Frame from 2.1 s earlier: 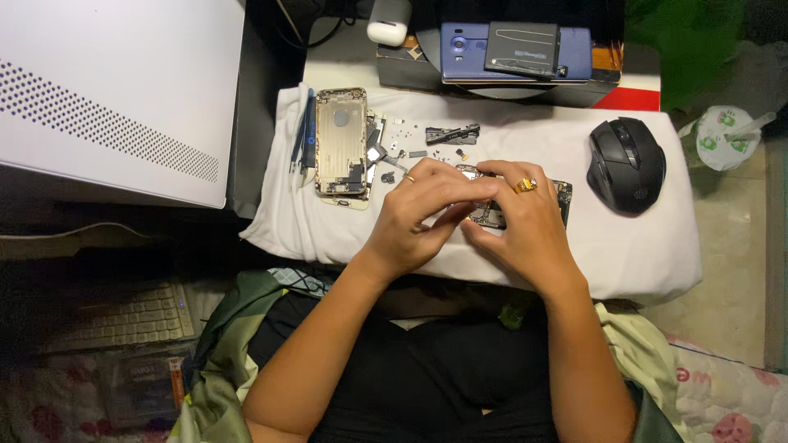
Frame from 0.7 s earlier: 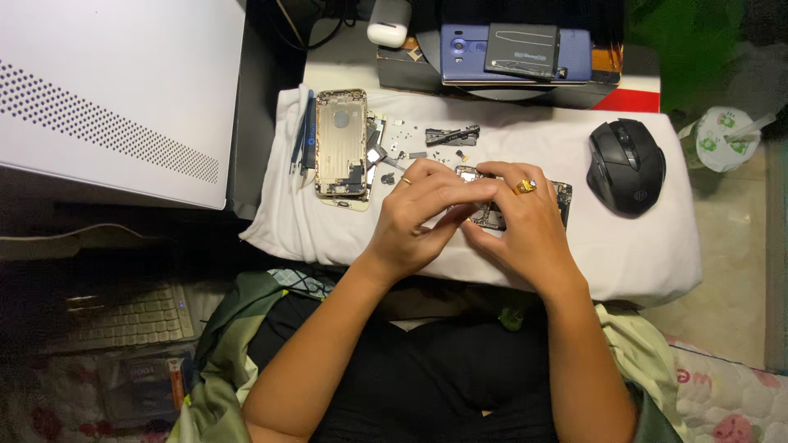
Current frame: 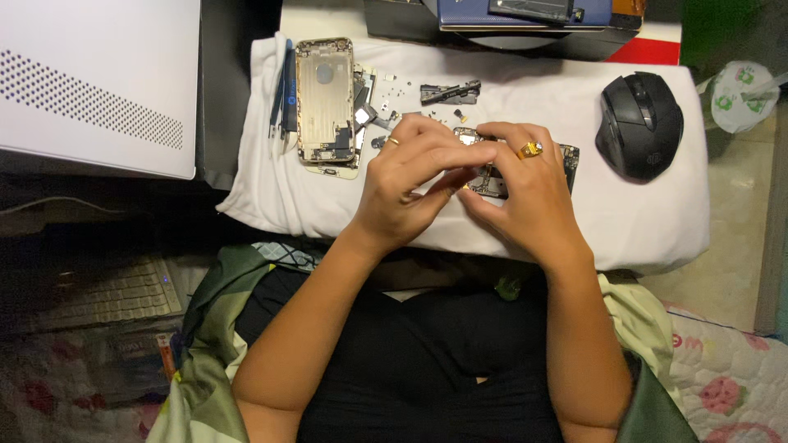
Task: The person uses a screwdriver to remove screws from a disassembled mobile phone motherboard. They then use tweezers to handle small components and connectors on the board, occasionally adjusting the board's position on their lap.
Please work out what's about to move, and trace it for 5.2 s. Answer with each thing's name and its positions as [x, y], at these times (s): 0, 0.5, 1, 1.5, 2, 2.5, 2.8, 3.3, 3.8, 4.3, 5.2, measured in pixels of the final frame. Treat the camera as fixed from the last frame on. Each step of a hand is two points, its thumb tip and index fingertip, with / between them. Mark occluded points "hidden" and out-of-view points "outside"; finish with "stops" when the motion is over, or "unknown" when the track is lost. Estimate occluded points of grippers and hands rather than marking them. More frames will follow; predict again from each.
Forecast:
left hand: [478, 175]/[492, 158] [483, 173]/[499, 161] [484, 181]/[492, 164] [484, 181]/[494, 171] [481, 178]/[498, 166] [477, 172]/[497, 161] [481, 179]/[491, 166] [481, 173]/[498, 159] [478, 170]/[494, 160] [487, 184]/[495, 164] [427, 136]/[433, 115]

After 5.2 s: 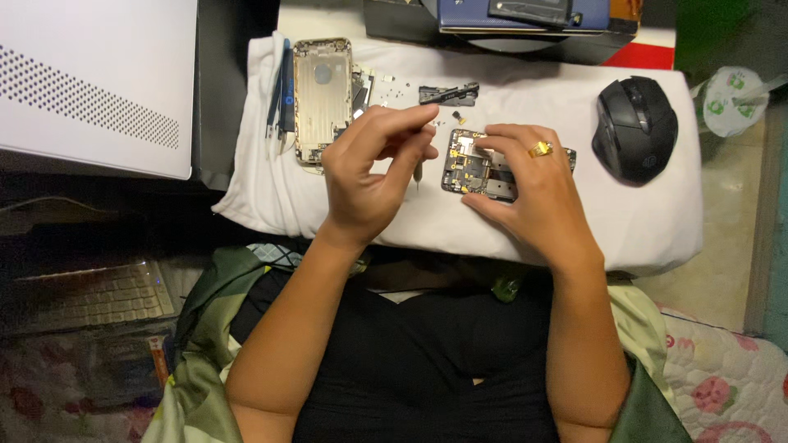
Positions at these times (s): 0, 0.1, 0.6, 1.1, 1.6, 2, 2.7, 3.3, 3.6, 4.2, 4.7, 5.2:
gold precision screwdriver: [417, 166] [422, 167] [418, 144] [409, 142] [408, 139] [439, 155] [438, 163] [442, 169] stops
tiny black component with flex connector: [459, 117] [459, 117] [459, 117] [458, 118] hidden hidden [471, 179] hidden hidden hidden hidden hidden
left hand: [428, 137]/[435, 116] [435, 141]/[442, 122] [426, 133]/[428, 99] [409, 125]/[409, 90] [445, 153]/[442, 119] [467, 183]/[460, 177] [465, 191]/[467, 180] [443, 189]/[436, 184] [446, 191]/[428, 188] [446, 189]/[425, 187] [444, 190]/[430, 189] [443, 193]/[436, 186]
right hand: [470, 202]/[478, 151] [472, 202]/[479, 148] [464, 199]/[481, 149] [465, 128]/[468, 129] [473, 147]/[482, 155] [471, 173]/[478, 180] [470, 185]/[475, 183] [474, 202]/[472, 171] [472, 203]/[474, 173] [473, 204]/[475, 176] [473, 204]/[475, 176] [473, 204]/[467, 179]

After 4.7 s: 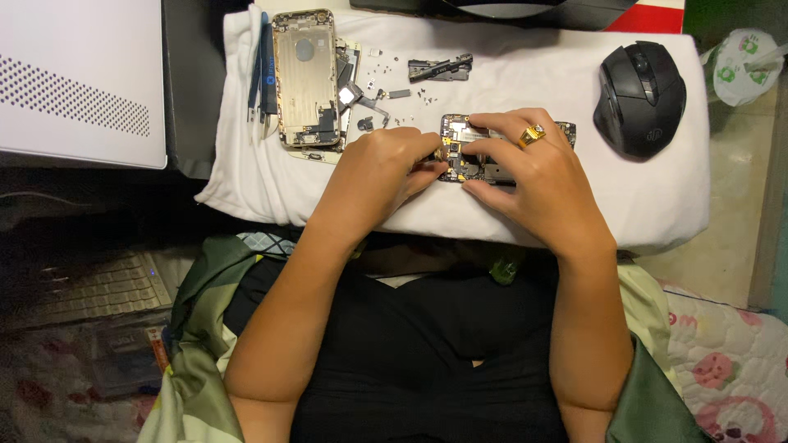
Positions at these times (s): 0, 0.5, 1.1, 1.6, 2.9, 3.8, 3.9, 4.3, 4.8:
gold precision screwdriver: [438, 151] [440, 154] [429, 151] [432, 151] [437, 158] [438, 154] [439, 155] [440, 169] [442, 188]
left hand: [438, 172]/[423, 171] [437, 175]/[429, 168] [431, 173]/[412, 172] [433, 175]/[418, 171] [434, 175]/[432, 166] [435, 171]/[423, 168] [435, 169]/[424, 167] [418, 188]/[429, 177] [414, 204]/[436, 171]
right hand: [468, 186]/[470, 156] [468, 186]/[461, 160] [468, 187]/[456, 168] [467, 184]/[457, 167] [466, 188]/[466, 166] [467, 187]/[467, 165] [467, 186]/[466, 164] [467, 185]/[465, 165] [462, 183]/[449, 171]

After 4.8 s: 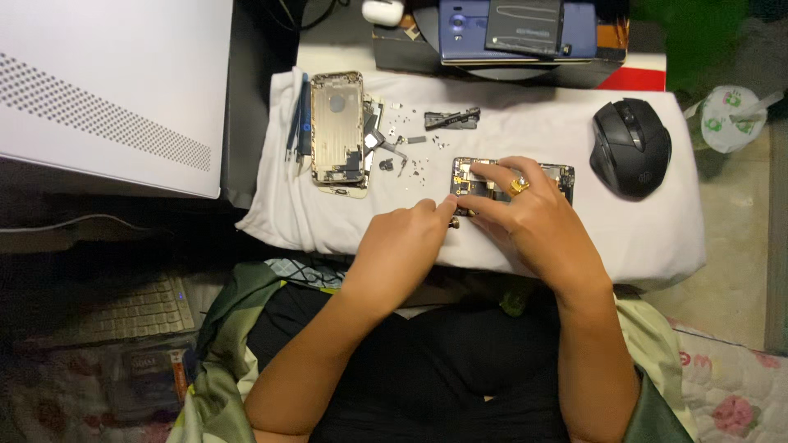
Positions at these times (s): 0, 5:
gold precision screwdriver: [453, 223] [367, 187]
left hand: [427, 237]/[447, 207] [402, 171]/[405, 172]
right hand: [471, 218]/[460, 207] outside

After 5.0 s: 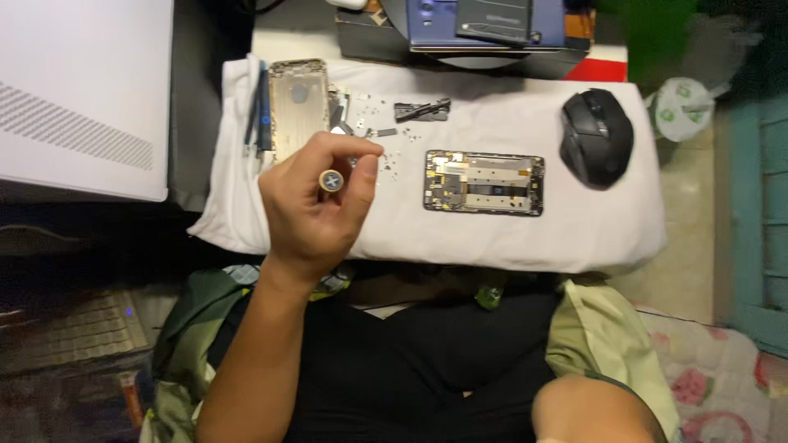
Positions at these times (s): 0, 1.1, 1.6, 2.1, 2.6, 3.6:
gold precision screwdriver: [331, 181] [339, 173] [344, 170] [327, 137] [326, 126] [333, 120]
left hand: [369, 162]/[373, 163] [305, 140]/[362, 161] [353, 142]/[375, 167] [349, 134]/[346, 123] [350, 131]/[338, 119] [354, 125]/[345, 115]
right hand: outside [488, 207]/[501, 158] [474, 195]/[498, 153] [450, 223]/[471, 161] [449, 223]/[467, 164] [448, 223]/[464, 165]

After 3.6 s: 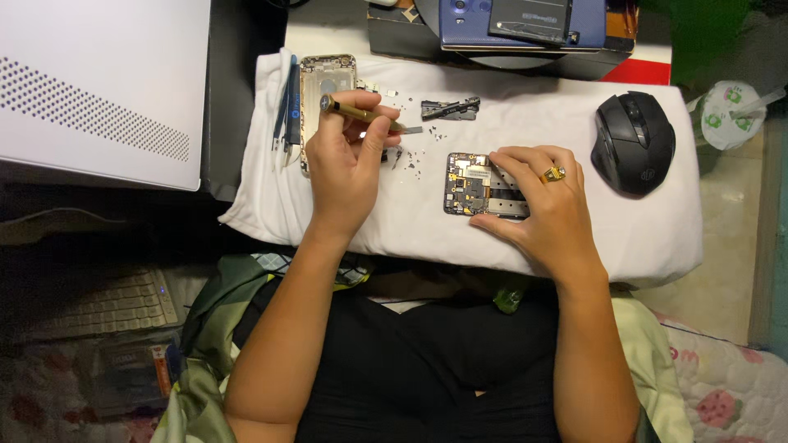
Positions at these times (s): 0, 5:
gold precision screwdriver: [363, 114] [380, 134]
left hand: [383, 120]/[375, 109] [395, 142]/[396, 137]

